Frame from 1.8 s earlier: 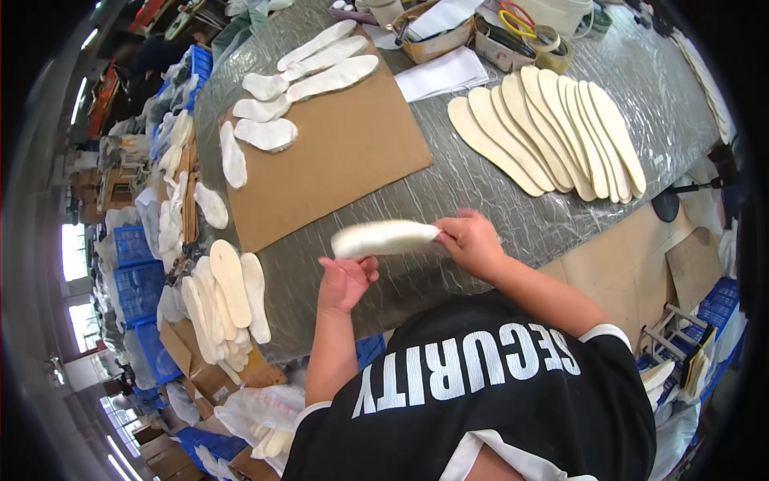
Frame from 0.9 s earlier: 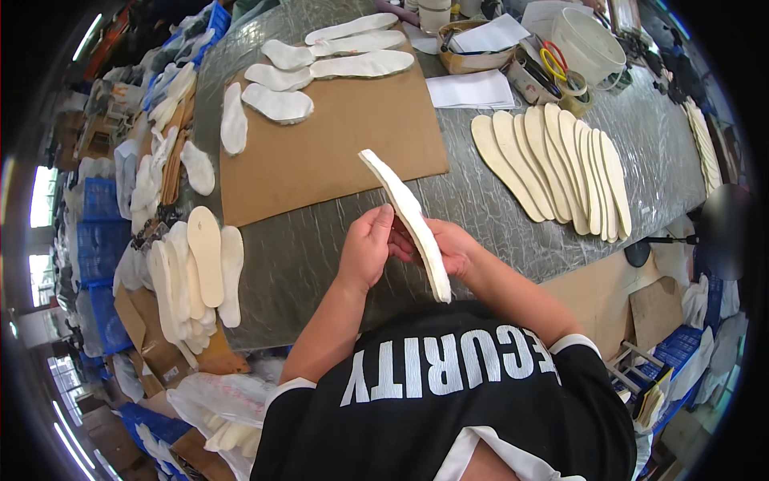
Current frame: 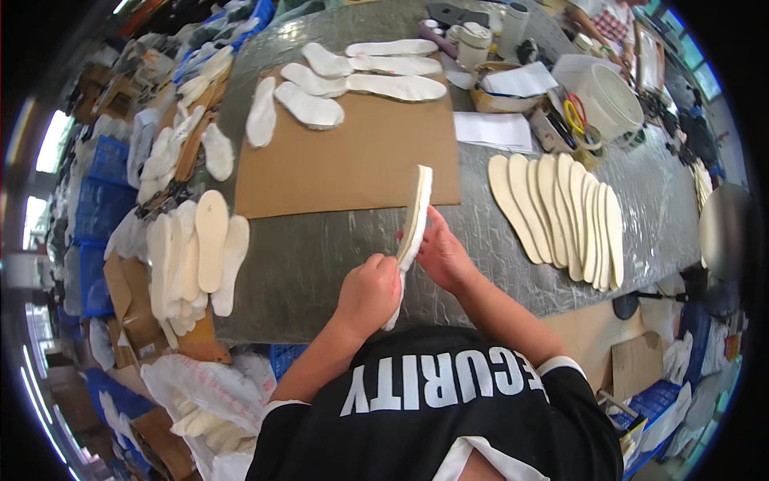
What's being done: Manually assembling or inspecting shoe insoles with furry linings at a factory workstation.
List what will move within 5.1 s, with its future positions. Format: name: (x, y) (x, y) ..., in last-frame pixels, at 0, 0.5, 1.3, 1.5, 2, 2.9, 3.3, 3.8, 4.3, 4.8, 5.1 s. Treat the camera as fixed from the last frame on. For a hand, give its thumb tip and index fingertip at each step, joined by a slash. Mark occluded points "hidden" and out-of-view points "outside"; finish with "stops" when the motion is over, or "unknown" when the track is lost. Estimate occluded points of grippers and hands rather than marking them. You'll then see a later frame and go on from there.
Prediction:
assembled fur-lined insole: (410, 243) (190, 247) (198, 241) (198, 241) (198, 241) (220, 246) (195, 244) stops
white fur lining: (309, 107) (309, 107) (309, 107) (316, 102) (331, 134) (380, 193) stops
cream felt insole: (615, 236) (615, 236) (615, 236) (615, 236) (615, 236) (615, 236) (615, 236) (617, 238) (631, 237) (543, 202) (343, 226)
left hand: (393, 273)/(393, 271) (168, 256)/(170, 249) (348, 171)/(344, 157) (341, 129)/(340, 126) (367, 159)/(364, 160) (226, 266)/(223, 260) (189, 256)/(184, 246) (280, 240)/(276, 227) (432, 250)/(429, 243) (500, 233)/(497, 207) (311, 212)/(346, 197)
right hand: (443, 223)/(418, 207) (480, 243)/(469, 242) (611, 254)/(630, 252) (620, 269)/(628, 263) (622, 269)/(628, 264) (615, 267)/(621, 265) (623, 279)/(623, 272) (603, 276)/(611, 272) (644, 259)/(644, 258) (534, 271)/(529, 252) (429, 251)/(429, 246)

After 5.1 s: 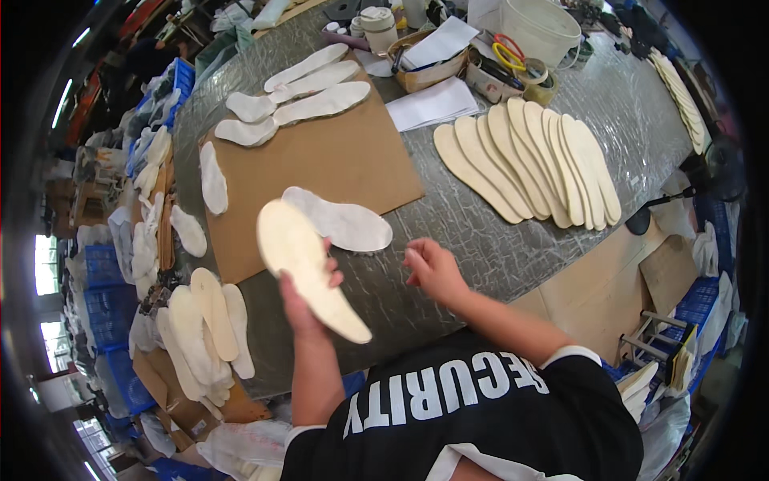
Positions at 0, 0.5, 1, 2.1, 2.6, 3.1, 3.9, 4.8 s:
white fur lining: (340, 221) (386, 266) (460, 276) hidden hidden hidden (411, 270) (417, 269)
cream felt insole: (309, 269) (296, 303) (415, 283) (428, 283) (429, 282) (433, 280) (428, 285) (437, 281)
left hand: (273, 270)/(304, 239) (285, 332)/(298, 297) (390, 325)/(402, 287) (399, 321)/(408, 281) (402, 320)/(413, 280) (403, 319)/(414, 278) (393, 292)/(389, 281) (395, 284)/(394, 276)
right hand: (405, 257)/(405, 251) (441, 291)/(440, 297) (466, 295)/(461, 295) (464, 292)/(456, 293) (464, 295)/(456, 291) (464, 298)/(461, 284) (440, 335)/(445, 278) (427, 326)/(421, 272)

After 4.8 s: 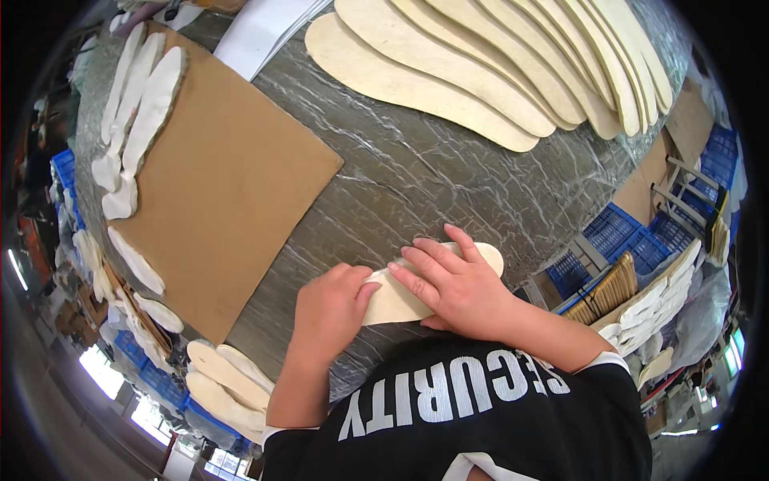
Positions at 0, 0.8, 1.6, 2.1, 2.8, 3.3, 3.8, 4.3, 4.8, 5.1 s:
white fur lining: (387, 272) (321, 283) (317, 288) (309, 297) (339, 324) (409, 360) (415, 366) (422, 346) (413, 302) (417, 296)
cream felt insole: (421, 289) (416, 278) (411, 279) (403, 285) (389, 274) (430, 307) (430, 321) (429, 307) (434, 299) (437, 295)
left hand: (369, 288)/(364, 277) (308, 282)/(308, 272) (343, 280)/(351, 284) (341, 286)/(347, 293) (338, 276)/(343, 270) (392, 329)/(361, 310) (393, 336)/(386, 330) (408, 331)/(395, 325) (441, 283)/(396, 246) (458, 281)/(405, 236)
right hand: (431, 324)/(395, 267) (363, 294)/(352, 282) (382, 268)/(378, 260) (374, 268)/(366, 255) (386, 247)/(389, 240) (400, 277)/(399, 291) (471, 370)/(431, 322) (459, 308)/(462, 291) (445, 307)/(402, 255) (457, 304)/(417, 234)

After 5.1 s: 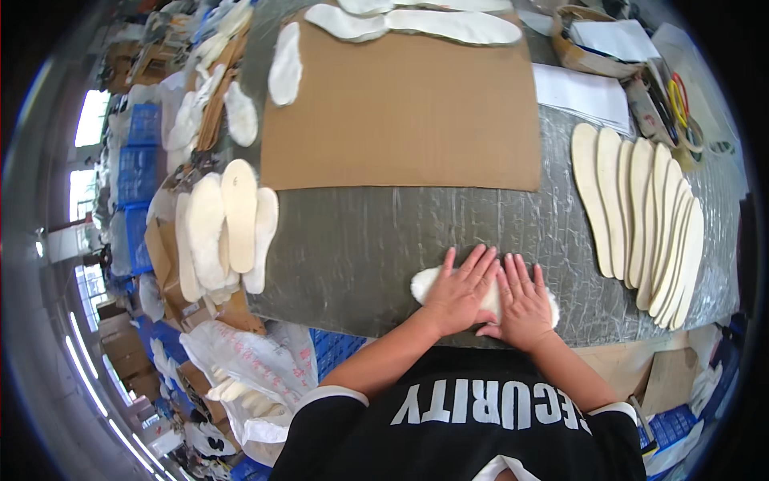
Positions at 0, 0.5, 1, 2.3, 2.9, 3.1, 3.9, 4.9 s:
white fur lining: (485, 298) (470, 314) (192, 233) (194, 225) stops
cream felt insole: (479, 314) (477, 315) (198, 237) hidden hidden hidden hidden hidden
cream felt insole marked 6: (591, 198) (591, 198) (591, 198) (428, 266) (475, 265) (471, 267) (497, 339) (445, 323)
white fur lining: (345, 24) (345, 24) (345, 24) (345, 24) (345, 24) (341, 28) (511, 248) (504, 257)
left hand: (490, 320)/(494, 262) (454, 321)/(443, 303) (171, 260)/(171, 259) (423, 241)/(444, 218) (374, 57)/(371, 49) (363, 53)/(361, 50) (543, 300)/(535, 284) (386, 279)/(423, 282)
right hand: (477, 334)/(501, 268) (564, 271)/(573, 253) (607, 251)/(619, 236) (465, 299)/(469, 283) (530, 286)/(532, 270) (528, 287)/(528, 274) (521, 376)/(529, 371) (481, 286)/(487, 266)

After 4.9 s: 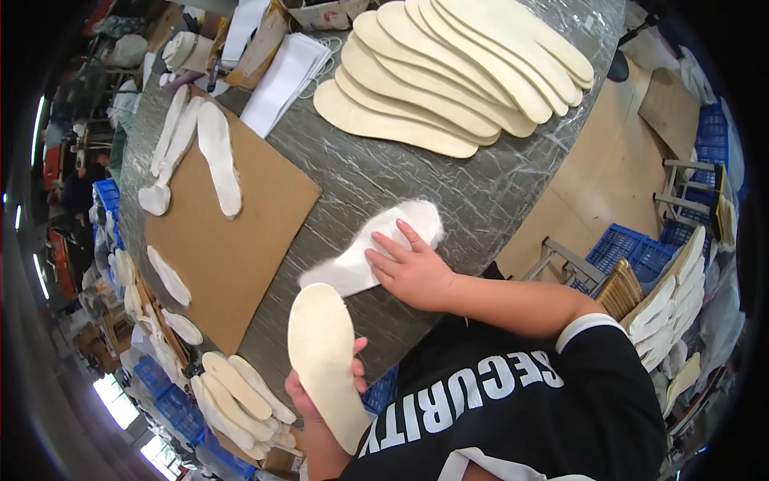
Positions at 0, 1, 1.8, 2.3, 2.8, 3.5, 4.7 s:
cream felt insole marked 6: (327, 364) (402, 288) (404, 283) (401, 283) (402, 284) (405, 283) (417, 299)
white fur lining: (370, 253) (445, 250) (448, 256) (448, 259) (448, 262) (448, 261) (379, 280)
left hand: (293, 362)/(338, 331) (398, 330)/(393, 291) (398, 326)/(396, 285) (396, 323)/(396, 282) (400, 324)/(398, 281) (411, 320)/(403, 278) (363, 320)/(358, 317)
right hand: (390, 285)/(378, 266) (460, 269)/(452, 241) (458, 264)/(449, 247) unknown

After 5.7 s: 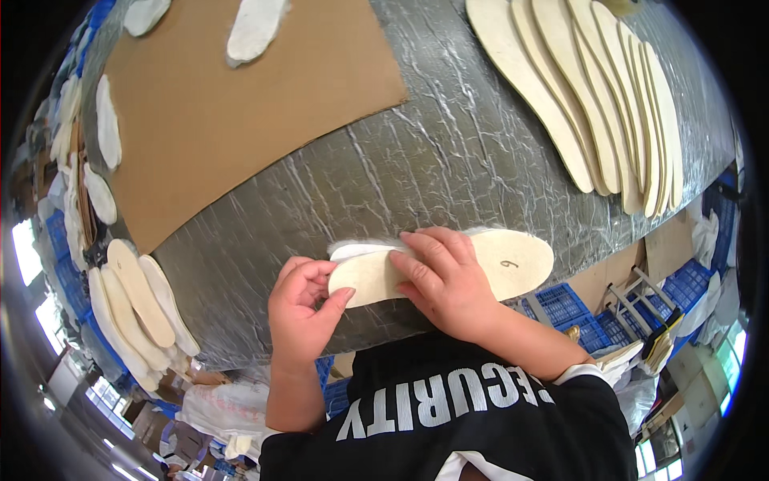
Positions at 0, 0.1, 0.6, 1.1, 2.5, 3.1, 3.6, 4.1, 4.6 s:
cream felt insole marked 6: (440, 269) (441, 270) (439, 279) (422, 279) (408, 260) (424, 239) (410, 262) (225, 326) (113, 334)
white fur lining: (375, 248) (367, 252) (371, 258) (365, 256) hidden (414, 259) (401, 282) (220, 317) (118, 329)
left hand: (351, 292)/(340, 273) (348, 293)/(336, 274) (356, 273)/(362, 272) (358, 277)/(365, 276) (389, 276)/(353, 230) (384, 258)/(377, 215) (369, 284)/(365, 270) (205, 372)/(203, 360) (143, 289)/(136, 288)
right hand: (407, 292)/(396, 255) (401, 290)/(389, 254) (391, 277)/(395, 263) (393, 264)/(396, 254) (417, 305)/(402, 221) (430, 266)/(409, 214) (408, 271)/(423, 259) (396, 263)/(383, 210) (401, 237)/(389, 215)

